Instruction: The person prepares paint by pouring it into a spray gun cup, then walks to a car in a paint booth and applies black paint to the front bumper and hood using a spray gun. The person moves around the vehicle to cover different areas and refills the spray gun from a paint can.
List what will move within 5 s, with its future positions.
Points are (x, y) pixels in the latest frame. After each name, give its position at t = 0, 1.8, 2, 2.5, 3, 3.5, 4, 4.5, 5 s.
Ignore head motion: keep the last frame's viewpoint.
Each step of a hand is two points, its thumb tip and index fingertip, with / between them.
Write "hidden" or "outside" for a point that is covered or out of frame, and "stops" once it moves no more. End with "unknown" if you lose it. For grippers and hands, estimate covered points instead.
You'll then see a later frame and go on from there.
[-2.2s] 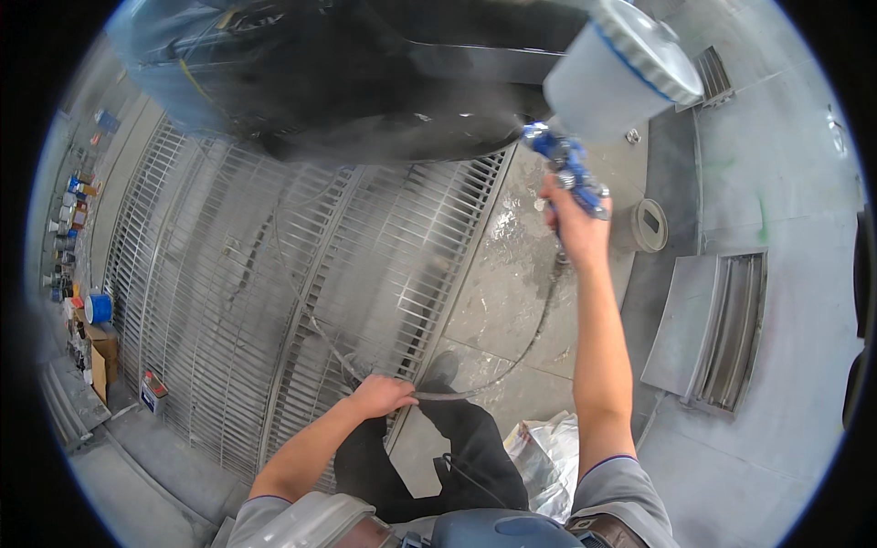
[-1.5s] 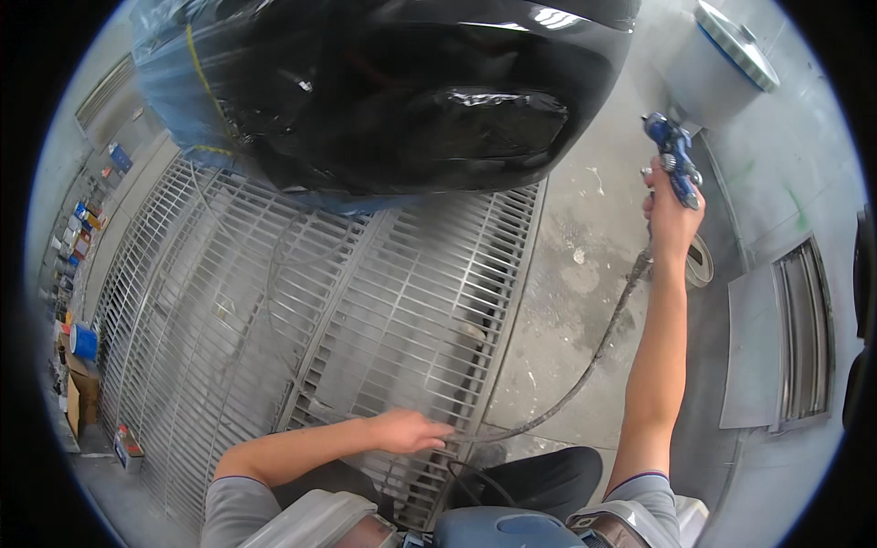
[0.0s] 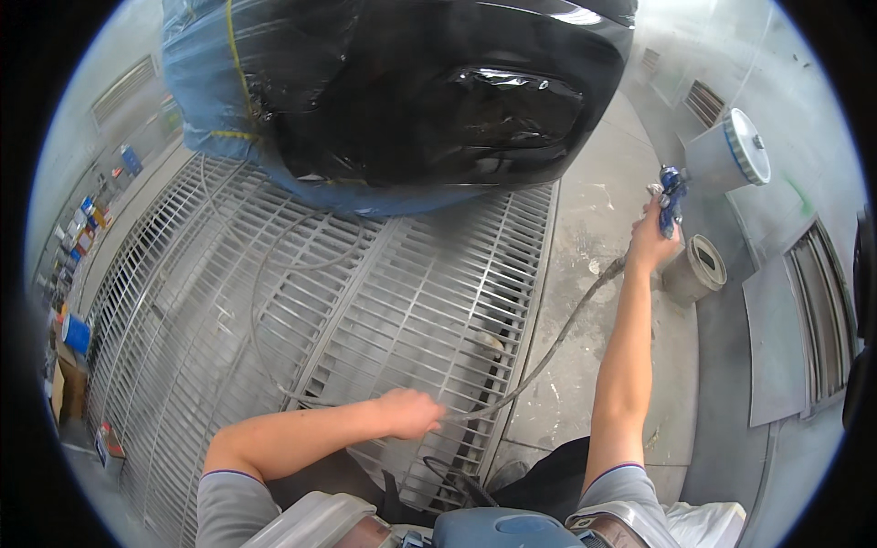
blue spray gun with paint cup: (677, 182) (367, 187) (283, 189) (478, 193) (633, 202) (467, 230) (347, 246) (551, 236) (646, 182)
round paint cup lid: (748, 147) (401, 78) (299, 88) (542, 109) (701, 157) (540, 181) (367, 169) (616, 197) (689, 156)
gray air hose: (459, 416) (298, 416) (295, 417) (325, 414) (353, 404) (306, 408) (288, 414) (375, 412) (531, 364)
left hand: (438, 430)/(432, 418) (344, 441)/(352, 443) (342, 433)/(352, 433) (388, 439)/(385, 433) (427, 419)/(416, 408) (388, 428)/(373, 419) (356, 428)/(343, 419) (439, 427)/(438, 421) (520, 375)/(512, 370)
right hand: (654, 196)/(649, 203) (374, 217)/(384, 219) (275, 215)/(288, 198) (462, 223)/(466, 234) (614, 222)/(609, 233) (451, 258)/(452, 261) (338, 259)/(347, 252) (537, 257)/(536, 267) (632, 198)/(628, 199)

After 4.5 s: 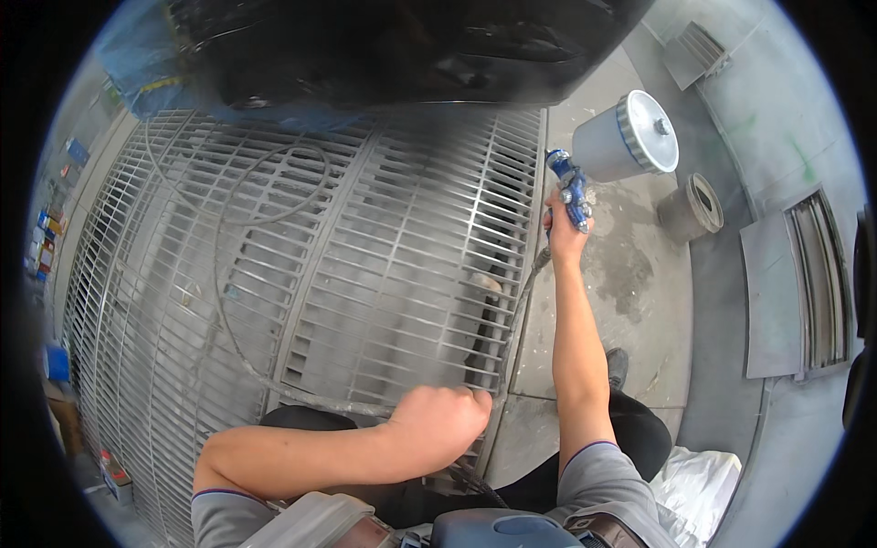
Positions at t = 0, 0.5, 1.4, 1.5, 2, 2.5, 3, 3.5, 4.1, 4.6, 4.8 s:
blue spray gun with paint cup: (570, 169) (663, 116) (637, 153) (627, 175) (770, 31) hidden (756, 2) (704, 0) (747, 43) (707, 41) (699, 48)
round paint cup lid: (650, 132) (711, 99) (678, 129) (663, 148) hidden hidden hidden outside outside (738, 19) (726, 24)
gray air hose: (380, 411) (544, 316) (555, 436) (542, 441) (553, 365) (676, 291) (684, 233) (681, 208) (669, 257) (661, 262) (656, 259)
left hand: (460, 419)/(458, 412) (534, 330)/(524, 325) (500, 429)/(507, 405) (476, 441)/(485, 416) (535, 390)/(526, 375) (673, 305)/(663, 299) (688, 248)/(676, 243) (687, 224)/(675, 219) (671, 272)/(657, 266) (665, 278)/(651, 275) (662, 274)/(647, 273)
right hand: (554, 192)/(550, 204) (649, 132)/(643, 132) (632, 167)/(625, 170) (616, 181)/(612, 185) (765, 42)/(749, 27) (804, 66)/(794, 62) (756, 13)/(747, 10) (698, 5)/(695, 10) (748, 67)/(738, 61) (703, 53)/(698, 55) (693, 58)/(690, 66)

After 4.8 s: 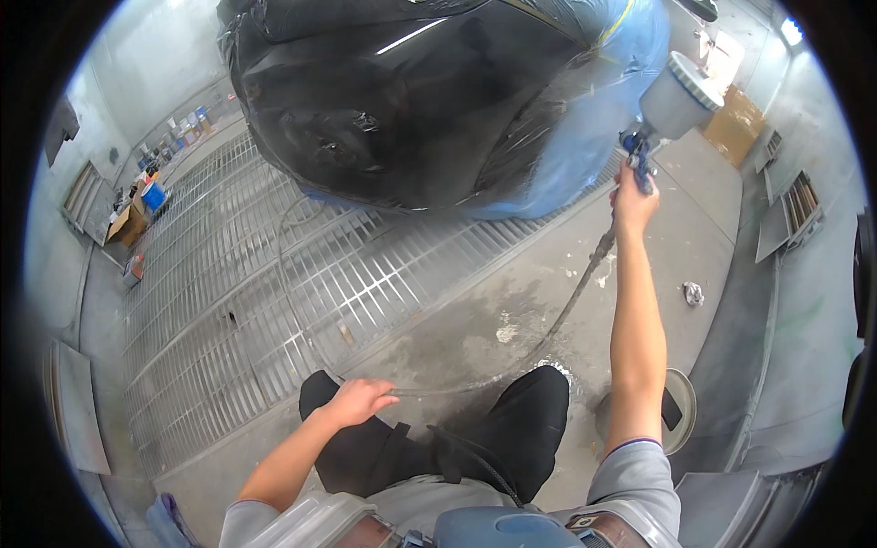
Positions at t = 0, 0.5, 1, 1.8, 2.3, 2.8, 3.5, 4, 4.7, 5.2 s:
blue spray gun with paint cup: (640, 141) (428, 185) (603, 175) (538, 207) (443, 264) (550, 228) (546, 218) (589, 258) (496, 246) (488, 230)
round paint cup lid: (696, 81) (469, 63) (671, 125) (608, 163) (450, 211) (607, 199) (605, 195) (654, 257) (619, 218) (639, 230)
gray air hose: (414, 392) (408, 407) (410, 395) (400, 407) (397, 408) (395, 398) (395, 393) (354, 395) (369, 407) (298, 386)
left hand: (395, 403)/(390, 393) (388, 411)/(383, 400) (395, 406)/(388, 395) (385, 414)/(378, 404) (383, 413)/(374, 405) (383, 407)/(375, 397) (383, 400)/(376, 391) (333, 399)/(328, 390) (344, 411)/(340, 402) (281, 397)/(273, 395)
right hand: (621, 159)/(619, 174) (430, 217)/(437, 204) (584, 193)/(580, 205) (523, 232)/(520, 242) (432, 285)/(435, 266) (528, 245)/(526, 250) (530, 231)/(524, 238) (575, 262)/(572, 261) (487, 265)/(482, 254) (459, 243)/(462, 230)

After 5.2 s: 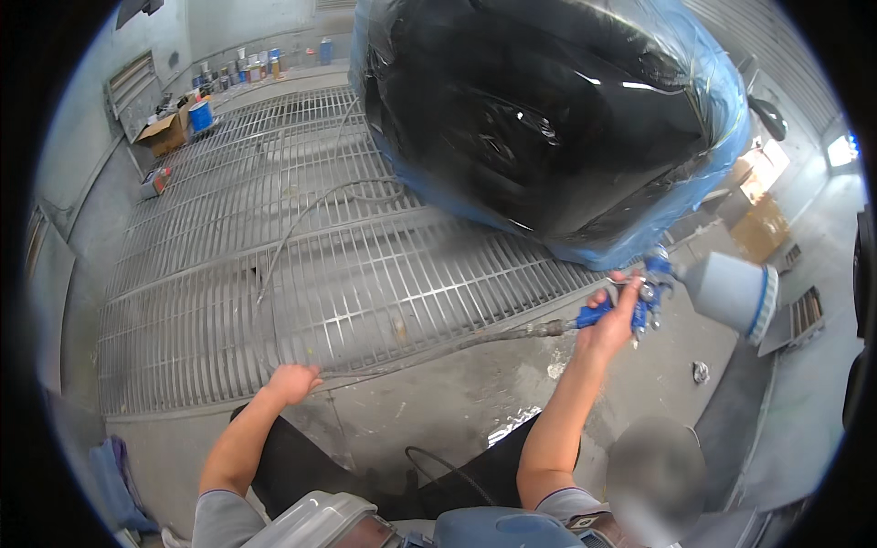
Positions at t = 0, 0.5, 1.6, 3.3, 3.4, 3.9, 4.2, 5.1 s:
blue spray gun with paint cup: (660, 277) (352, 274) (320, 261) (169, 60) outside hidden hidden hidden
round paint cup lid: (763, 304) (482, 152) (254, 257) (134, 91) (161, 16) hidden hidden hidden
gray air hose: (345, 374) (260, 411) (331, 393) (95, 92) hidden hidden (179, 4) outside
left hand: (322, 381)/(309, 376) (210, 428)/(204, 428) (312, 388)/(311, 378) unknown
right hand: (639, 280)/(631, 269) (326, 312)/(339, 300) (342, 286)/(336, 252) (161, 62)/(197, 36) outside unknown

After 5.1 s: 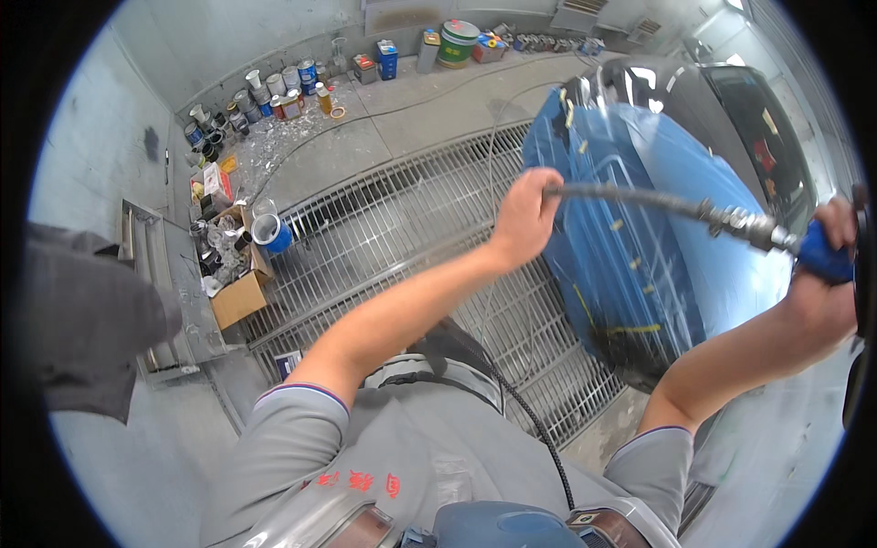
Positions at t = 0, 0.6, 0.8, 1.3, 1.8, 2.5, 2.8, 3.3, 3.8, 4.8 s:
blue spray gun with paint cup: (836, 253) outside outside (320, 20) (296, 114) (291, 109) (293, 119) (251, 135) (236, 173) (248, 194)
round paint cup lid: hidden hidden outside (290, 9) (280, 62) (267, 106) (281, 130) (275, 148) (277, 153) hidden
gray air hose: (569, 190) (392, 9) (385, 24) (356, 24) hidden hidden hidden (303, 127) (300, 126) (310, 123)
left hand: (561, 194)/(555, 183) (432, 93)/(434, 77) (357, 67)/(353, 56) outside (288, 93)/(283, 83) (251, 115)/(252, 117) (269, 164)/(272, 154) (266, 173)/(268, 157) (272, 175)/(268, 159) unknown

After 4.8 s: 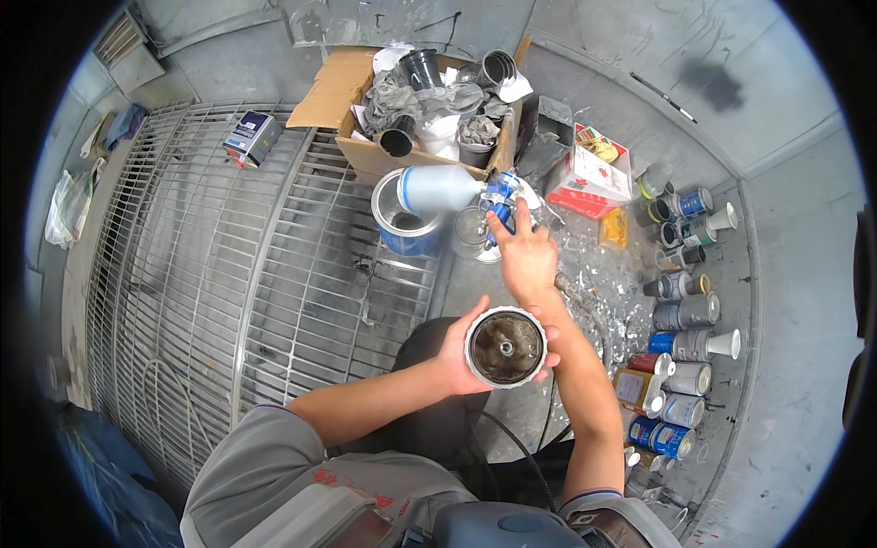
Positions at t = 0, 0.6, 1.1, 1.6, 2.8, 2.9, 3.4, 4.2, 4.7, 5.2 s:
blue spray gun with paint cup: (493, 193) (484, 211) (533, 219) (639, 395) (469, 319) (465, 313) (415, 347) (409, 358) (409, 359) (416, 363)
round paint cup lid: hidden (534, 349) (557, 296) (505, 310) (531, 313) stops
gray air hose: (555, 436) hidden hidden (549, 459) (485, 433) (483, 433) hidden hidden hidden hidden
right hand: (513, 244)/(496, 215) (495, 264)/(481, 232) (527, 252)/(539, 240) (620, 408)/(616, 409) (467, 346)/(461, 353) (463, 337)/(458, 346) (419, 370)/(435, 365) (412, 382)/(426, 372) (415, 384)/(430, 372) (423, 388)/(434, 377)

